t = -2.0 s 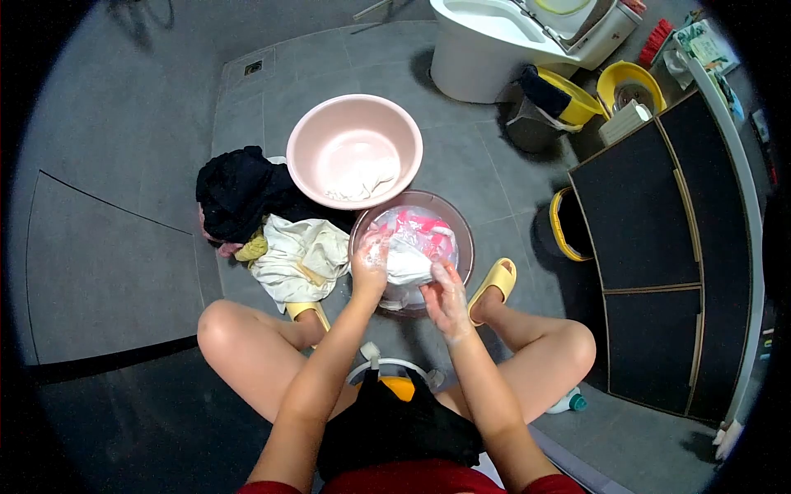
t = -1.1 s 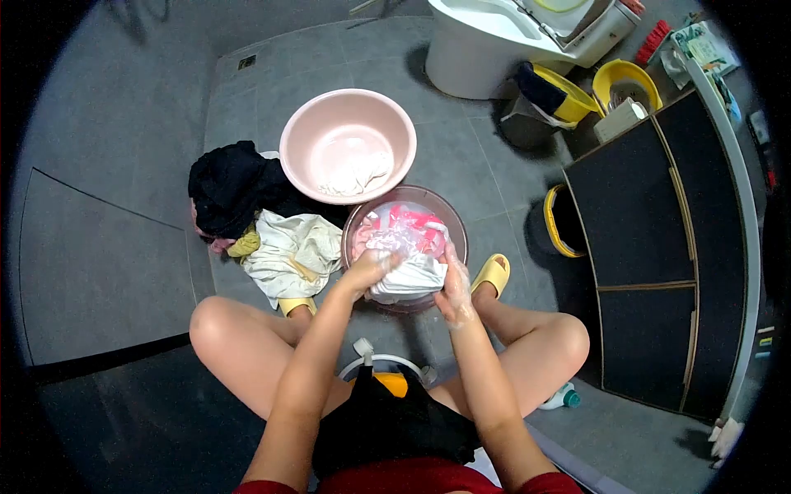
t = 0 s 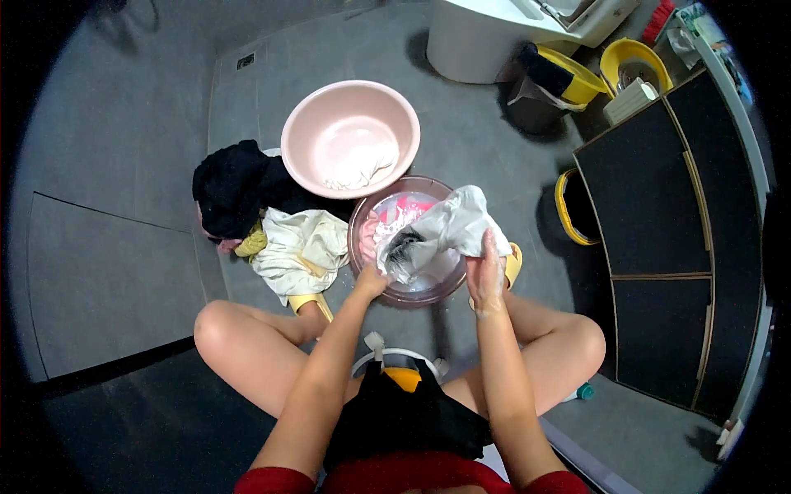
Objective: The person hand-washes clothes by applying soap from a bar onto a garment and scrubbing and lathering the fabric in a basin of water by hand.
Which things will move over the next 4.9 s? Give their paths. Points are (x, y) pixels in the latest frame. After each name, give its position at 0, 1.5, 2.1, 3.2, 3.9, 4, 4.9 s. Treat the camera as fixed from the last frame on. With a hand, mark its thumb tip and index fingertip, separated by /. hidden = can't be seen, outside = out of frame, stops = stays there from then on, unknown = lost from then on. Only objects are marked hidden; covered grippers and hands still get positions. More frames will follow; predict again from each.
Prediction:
wet white garment: (442, 231) (420, 247) (438, 234) (399, 240) (391, 235) stops
left hand: (391, 276)/(382, 264) (349, 225)/(346, 213) (335, 196)/(331, 199) (312, 258)/(306, 255) (325, 253)/(304, 238) (326, 255)/(308, 238) (306, 249)/(289, 252)
right hand: (489, 231)/(480, 219) (488, 244)/(482, 242) (517, 235)/(510, 226) (432, 240)/(417, 237) (424, 240)/(410, 239) unknown

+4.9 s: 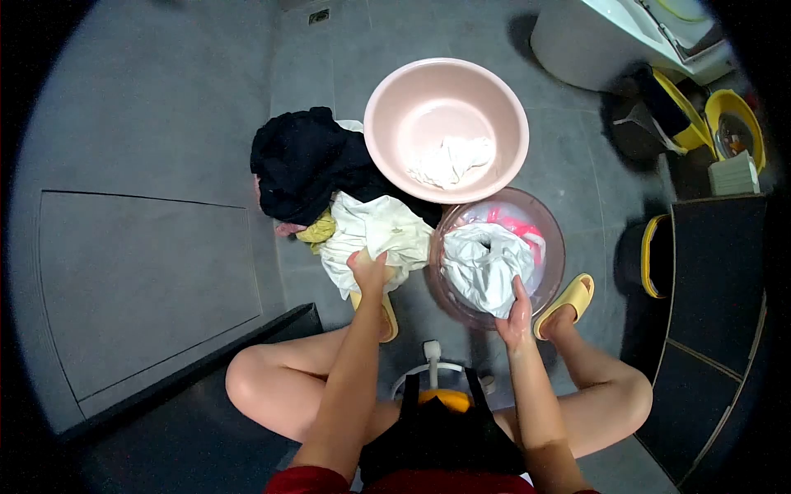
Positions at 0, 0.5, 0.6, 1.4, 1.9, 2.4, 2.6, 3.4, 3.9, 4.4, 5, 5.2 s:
wet white garment: (486, 264) (492, 272) (502, 271) (515, 275) (497, 262) (514, 291) (509, 295) (501, 319) (491, 310) (511, 304) (510, 320) (487, 305)
yellow soap bar: (382, 272) (357, 277) (360, 283) (480, 282) (542, 279) (558, 306) (546, 305) (534, 300) (526, 296) (513, 328) (501, 336) (497, 339)
left hand: (382, 252)/(360, 249) (325, 273)/(345, 256) (333, 274)/(355, 259) (493, 236)/(497, 218) (544, 290)/(539, 260) (501, 282)/(495, 281) (499, 284)/(508, 274) (527, 334)/(535, 311) (516, 318)/(513, 313) (529, 313)/(527, 277) (535, 344)/(521, 335) (512, 294)/(496, 301)
right hand: (517, 277)/(501, 268) (528, 285)/(511, 273) (543, 287)/(528, 274) (547, 291)/(537, 289) (543, 289)/(527, 275) (567, 302)/(549, 286) (564, 295)/(543, 284) (548, 303)/(525, 288) (534, 307)/(521, 291) (545, 307)/(527, 287) (534, 299)/(505, 289) (527, 309)/(511, 296)

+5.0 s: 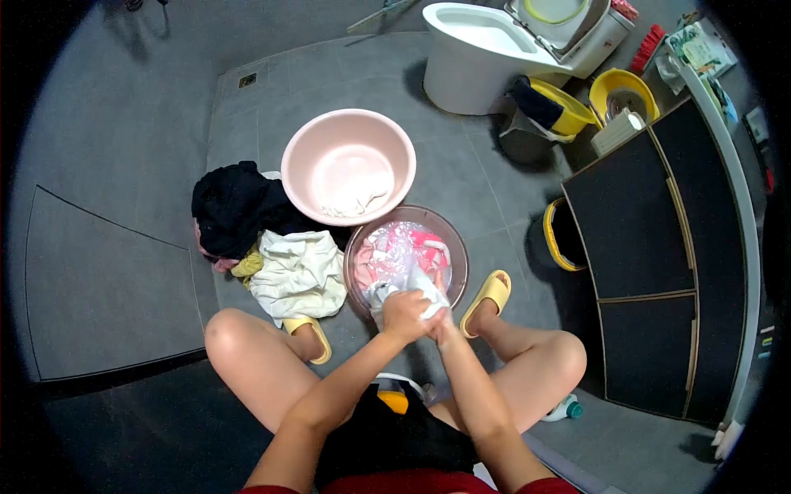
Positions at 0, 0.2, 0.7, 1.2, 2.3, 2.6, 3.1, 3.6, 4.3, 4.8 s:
wet white garment: (412, 294) (393, 291) (390, 292) (408, 295) (397, 300) (387, 307) (394, 292) (401, 284) (410, 291) (422, 280)
yellow soap bar: (411, 314) (409, 317) (409, 319) hidden hidden (406, 325) (414, 310) (374, 282) (302, 260) (302, 260)
left hand: (439, 308)/(425, 305) (410, 275)/(400, 286) (414, 278)/(405, 288) (433, 295)/(420, 298) (431, 301)/(423, 312) (403, 275)/(401, 290) (379, 266)/(376, 262) (382, 291)/(380, 280) (403, 286)/(399, 269) (420, 280)/(410, 266)
right hand: (434, 279)/(408, 277) (425, 282)/(414, 281) (424, 285)/(412, 282) (437, 279)/(414, 279) (434, 285)/(412, 290) (422, 290)/(407, 289) (433, 285)/(415, 288) (421, 275)/(410, 268) (417, 284)/(409, 278) (449, 269)/(429, 265)

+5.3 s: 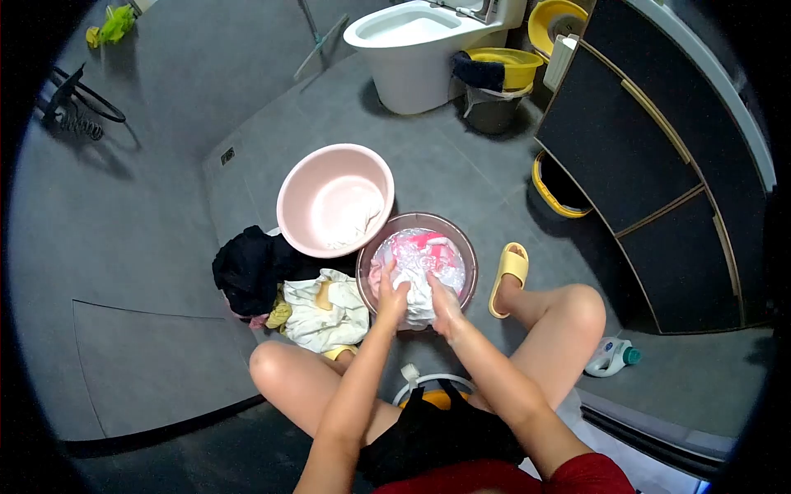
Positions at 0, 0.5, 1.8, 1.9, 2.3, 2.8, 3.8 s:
wet white garment: (417, 296) (403, 304) (410, 298) (410, 301) (391, 304) (394, 307) (404, 315)
left hand: (402, 278)/(406, 272) (423, 292)/(417, 303) (391, 282)/(391, 274) (392, 281)/(391, 272) (411, 283)/(407, 297) (436, 310)/(431, 315) (400, 279)/(400, 293)
right hand: (429, 273)/(417, 280) (418, 284)/(407, 290) (419, 270)/(409, 277) (415, 274)/(403, 284) (410, 285)/(401, 291) (423, 284)/(416, 297) (408, 288)/(398, 295)

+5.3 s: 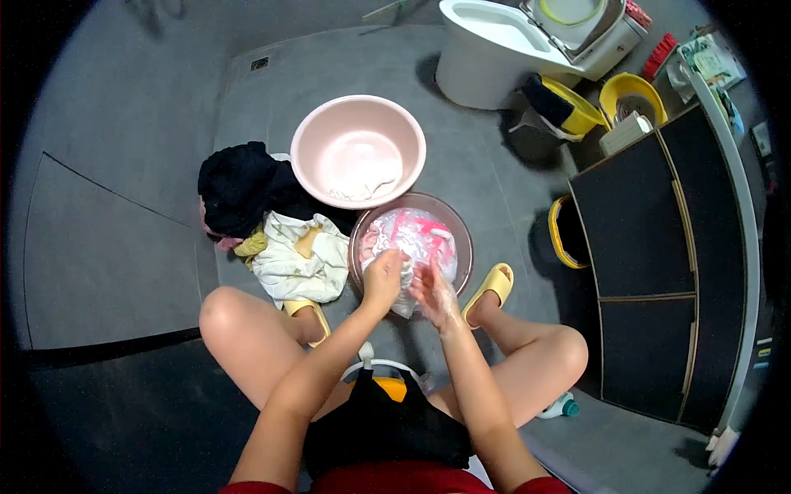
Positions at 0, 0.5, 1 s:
left hand: (400, 256)/(402, 261) (411, 276)/(405, 268) (412, 276)/(411, 269)
right hand: (431, 262)/(422, 263) (419, 272)/(416, 269) (421, 279)/(417, 278)

